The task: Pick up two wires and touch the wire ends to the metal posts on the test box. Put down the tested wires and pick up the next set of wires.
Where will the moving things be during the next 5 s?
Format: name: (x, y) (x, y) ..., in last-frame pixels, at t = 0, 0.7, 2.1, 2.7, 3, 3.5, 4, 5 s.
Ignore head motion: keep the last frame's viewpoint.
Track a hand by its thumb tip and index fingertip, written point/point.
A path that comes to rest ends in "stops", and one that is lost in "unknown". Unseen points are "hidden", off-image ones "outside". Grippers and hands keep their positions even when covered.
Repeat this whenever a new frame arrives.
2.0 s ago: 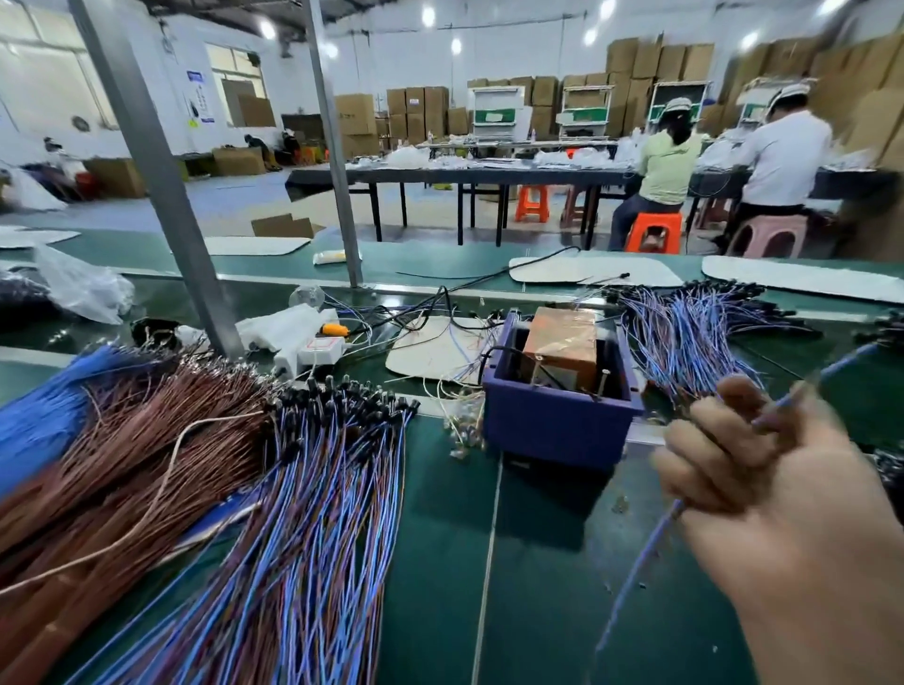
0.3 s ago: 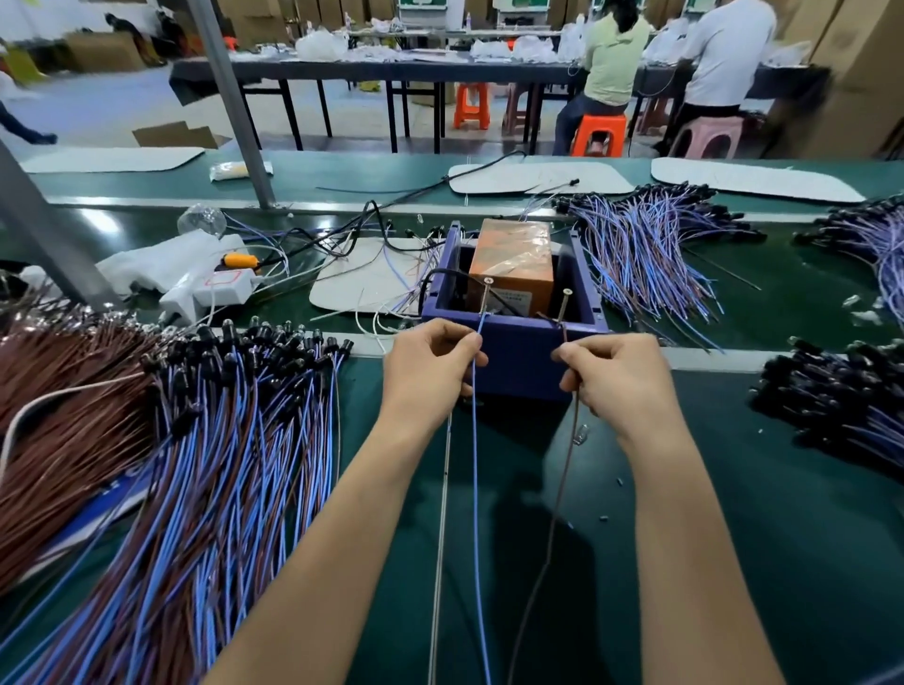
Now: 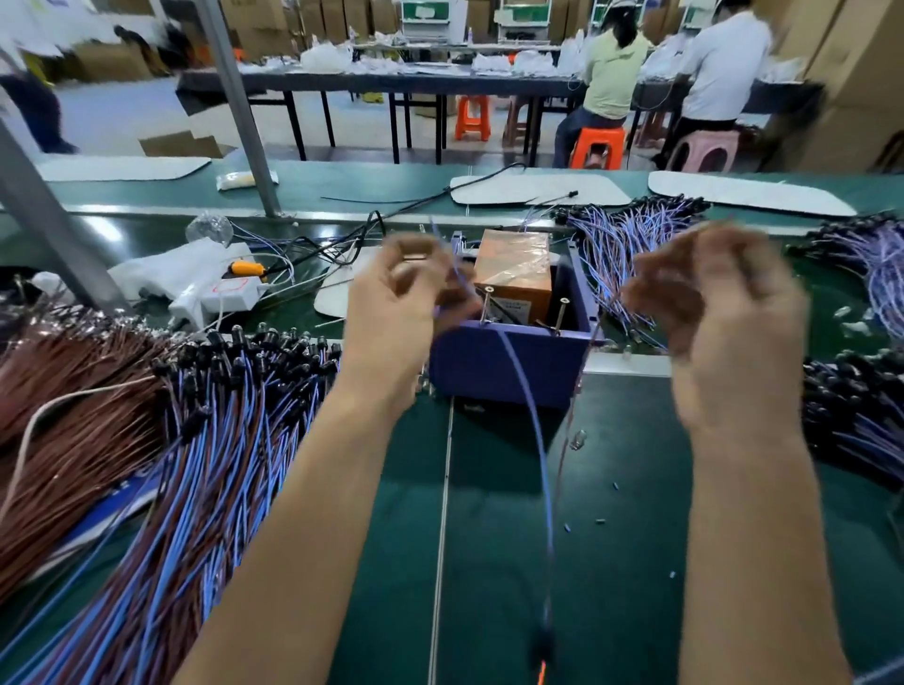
blue and brown wire pair with black socket: (542, 466) (464, 536) (484, 540) (552, 562) (540, 565) stops
left hand: (443, 248)/(448, 249) (472, 354)/(473, 361) (507, 356)/(512, 381) (308, 374)/(294, 358) (318, 423)/(301, 404) (317, 366)/(339, 346) (330, 362)/(347, 335) outside/(431, 682)
right hand: (701, 229)/(679, 237) (608, 384)/(596, 405) (652, 297)/(578, 397) (641, 452)/(621, 431) (558, 439)/(548, 419) (465, 493)/(448, 498) (438, 506)/(413, 519) (539, 348)/(507, 349)

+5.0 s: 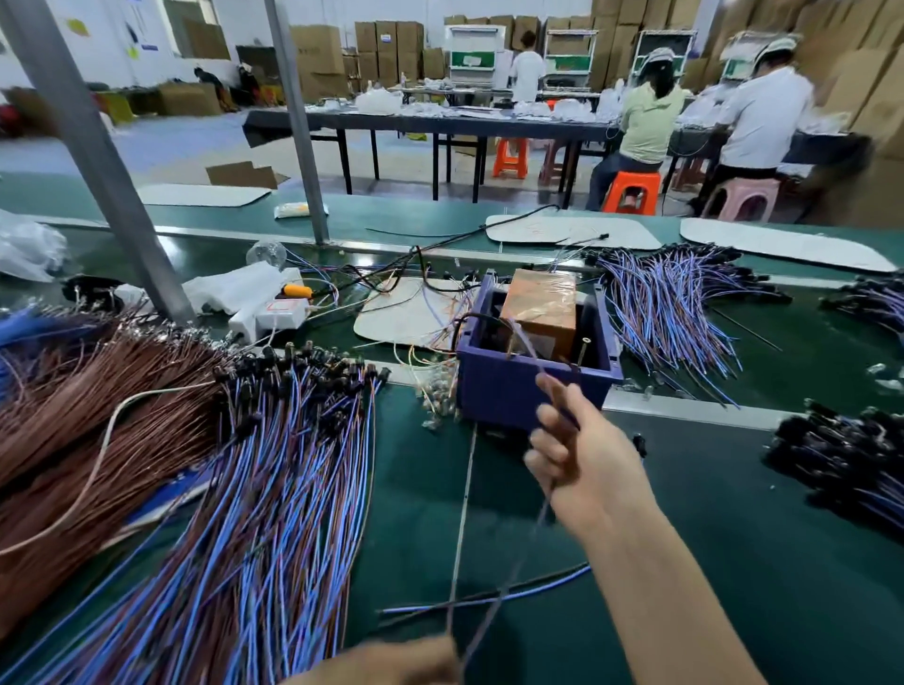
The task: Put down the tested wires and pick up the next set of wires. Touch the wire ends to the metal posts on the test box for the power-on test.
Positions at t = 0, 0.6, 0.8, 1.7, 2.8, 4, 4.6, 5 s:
blue and brown wire pair with black socket: (537, 523) (579, 565) (557, 554) (624, 353) (590, 544) (580, 530) (678, 623) (588, 605)
left hand: outside/(444, 684) (546, 386)/(552, 370) (562, 398)/(573, 396) (441, 175)/(475, 172) (511, 372)/(527, 388) (510, 388)/(538, 443) (478, 360)/(537, 438) (610, 558)/(601, 525)
right hand: (561, 383)/(531, 382) (539, 440)/(532, 425) (562, 426)/(557, 408) (857, 236)/(823, 231) (578, 384)/(571, 391) (544, 410)/(520, 469) (610, 446)/(621, 425) (662, 426)/(655, 424)

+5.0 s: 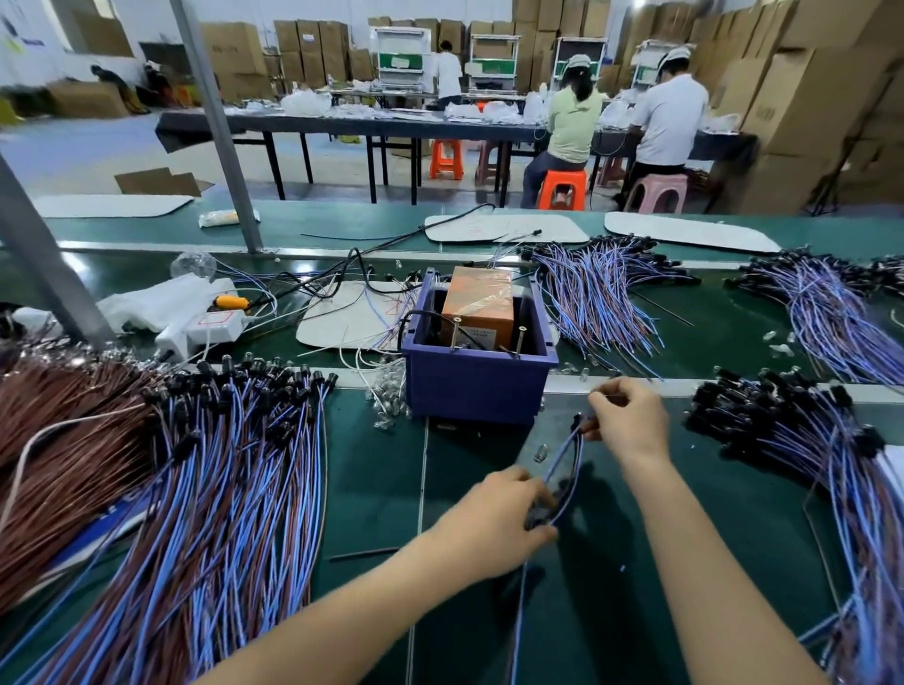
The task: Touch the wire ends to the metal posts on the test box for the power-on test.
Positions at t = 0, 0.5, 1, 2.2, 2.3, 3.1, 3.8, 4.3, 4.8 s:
blue and brown wire pair with black socket: (562, 508) (553, 513) (581, 613) stops
blue and brown wire pair with black socket: (527, 558) (558, 501) (589, 616) stops
blue and brown wire pair with black socket: hidden hidden hidden (377, 514) (441, 433) (479, 426) (490, 522) (479, 535) (494, 543)
left hand: (559, 527)/(550, 499) (493, 546)/(533, 524) (332, 431)/(333, 420) (419, 426)/(430, 412) (419, 437)/(427, 429) (399, 350)/(432, 353) (475, 380)/(487, 372) (501, 392)/(505, 402) (505, 391)/(509, 400)
right hand: (597, 401)/(590, 400) (579, 435)/(573, 428) (555, 415)/(561, 410) (423, 435)/(410, 442) (424, 442)/(413, 449) (564, 433)/(561, 476) (484, 379)/(478, 392) (525, 367)/(517, 369) (501, 386)/(499, 387)

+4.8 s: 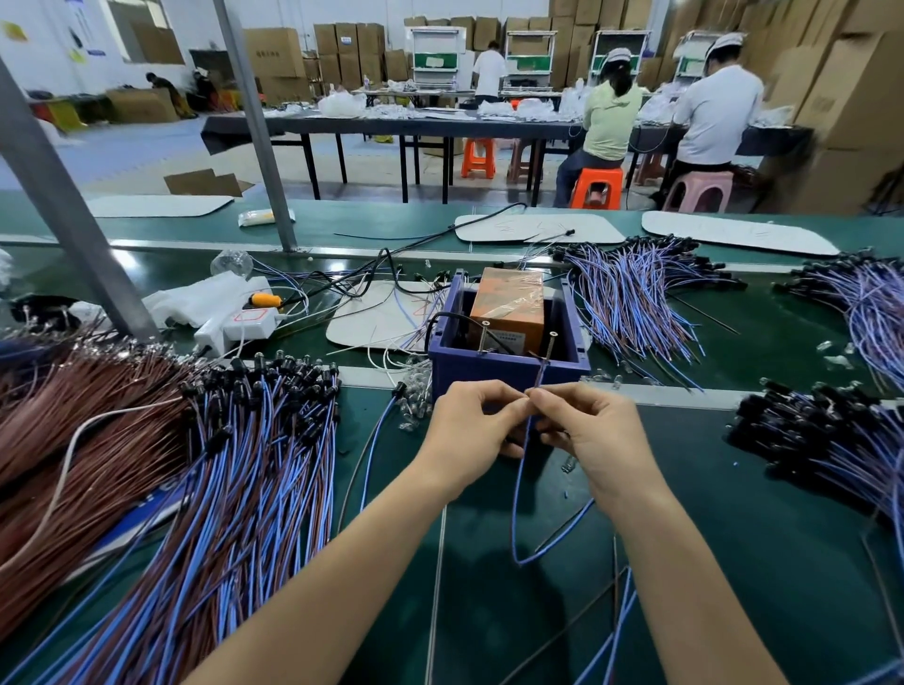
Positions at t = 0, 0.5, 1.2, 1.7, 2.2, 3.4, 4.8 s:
blue and brown wire pair with black socket: (517, 556) (518, 540) (526, 542) (527, 542) (528, 540) (578, 608) (593, 591)
blue and brown wire pair with black socket: (367, 473) (367, 473) (367, 473) (367, 473) (367, 473) (354, 537) (348, 500)
left hand: (533, 398)/(537, 408) (495, 386)/(503, 395) (478, 379)/(488, 389) (478, 358)/(479, 383) (476, 351)/(477, 379) (366, 453)/(371, 438) (390, 427)/(396, 416)
right hand: (528, 393)/(526, 395) (546, 378)/(539, 385) (542, 378)/(535, 386) (540, 378)/(535, 385) (539, 379)/(534, 384) (593, 449)/(590, 432) (390, 448)/(399, 420)

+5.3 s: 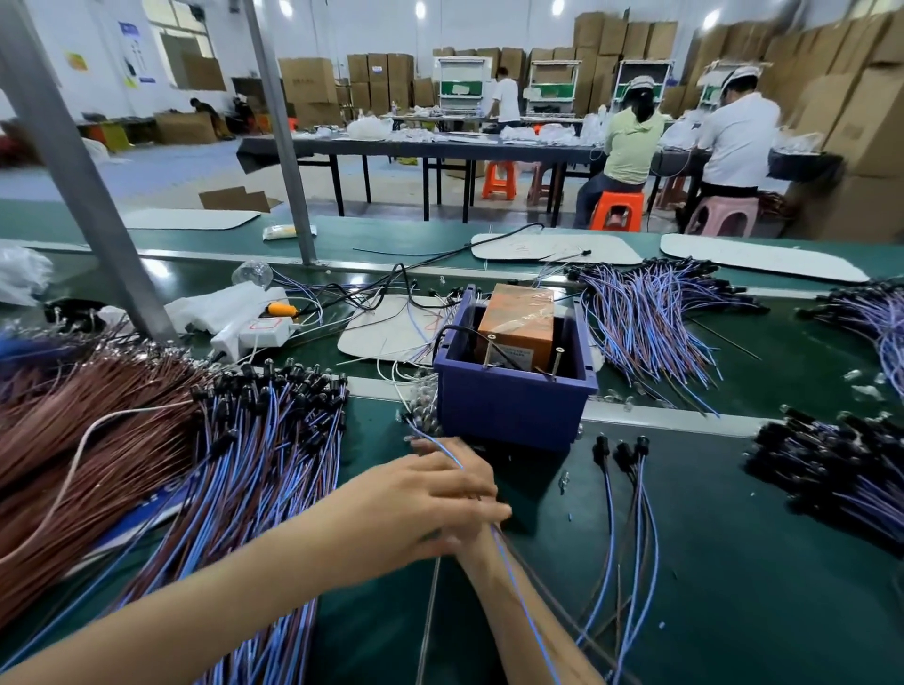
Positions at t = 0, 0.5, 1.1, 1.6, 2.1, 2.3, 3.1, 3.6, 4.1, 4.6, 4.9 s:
blue and brown wire pair with black socket: (501, 551) (450, 414) (442, 522) (488, 507) (490, 515) (488, 516) (475, 566) (418, 608) (522, 575) (560, 596) (553, 600)
left hand: (466, 550)/(509, 520) (448, 424)/(441, 449) (521, 380)/(528, 394) (486, 368)/(503, 374) (481, 388)/(499, 396) (485, 385)/(504, 394) (518, 466)/(538, 496) (391, 454)/(382, 457) (535, 513)/(526, 477) (323, 441)/(345, 410) (334, 433)/(350, 399)

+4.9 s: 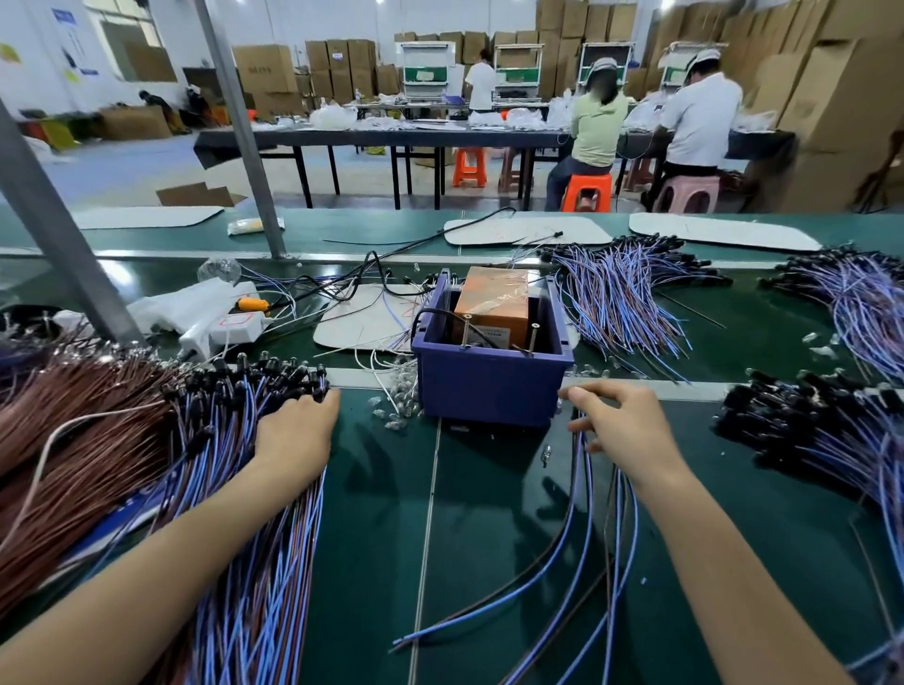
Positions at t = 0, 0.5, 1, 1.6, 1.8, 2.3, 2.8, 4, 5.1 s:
blue and brown wire pair with black socket: hidden (355, 459) (401, 382) (480, 477) (481, 477) (473, 496) (481, 529) (499, 533) (520, 540)
left hand: (315, 424)/(329, 389) (420, 319)/(414, 305) (437, 369)/(464, 359) (456, 353)/(493, 361) (453, 391)/(490, 360) (484, 378)/(491, 367) (452, 376)/(460, 385) (442, 374)/(439, 401) (449, 376)/(458, 385)
right hand: (570, 388)/(557, 392) (468, 358)/(451, 280) (522, 372)/(513, 372) (472, 373)/(467, 327) (457, 375)/(448, 364) (489, 361)/(482, 354) (512, 369)/(497, 390) (525, 381)/(509, 399) (522, 378)/(508, 398)

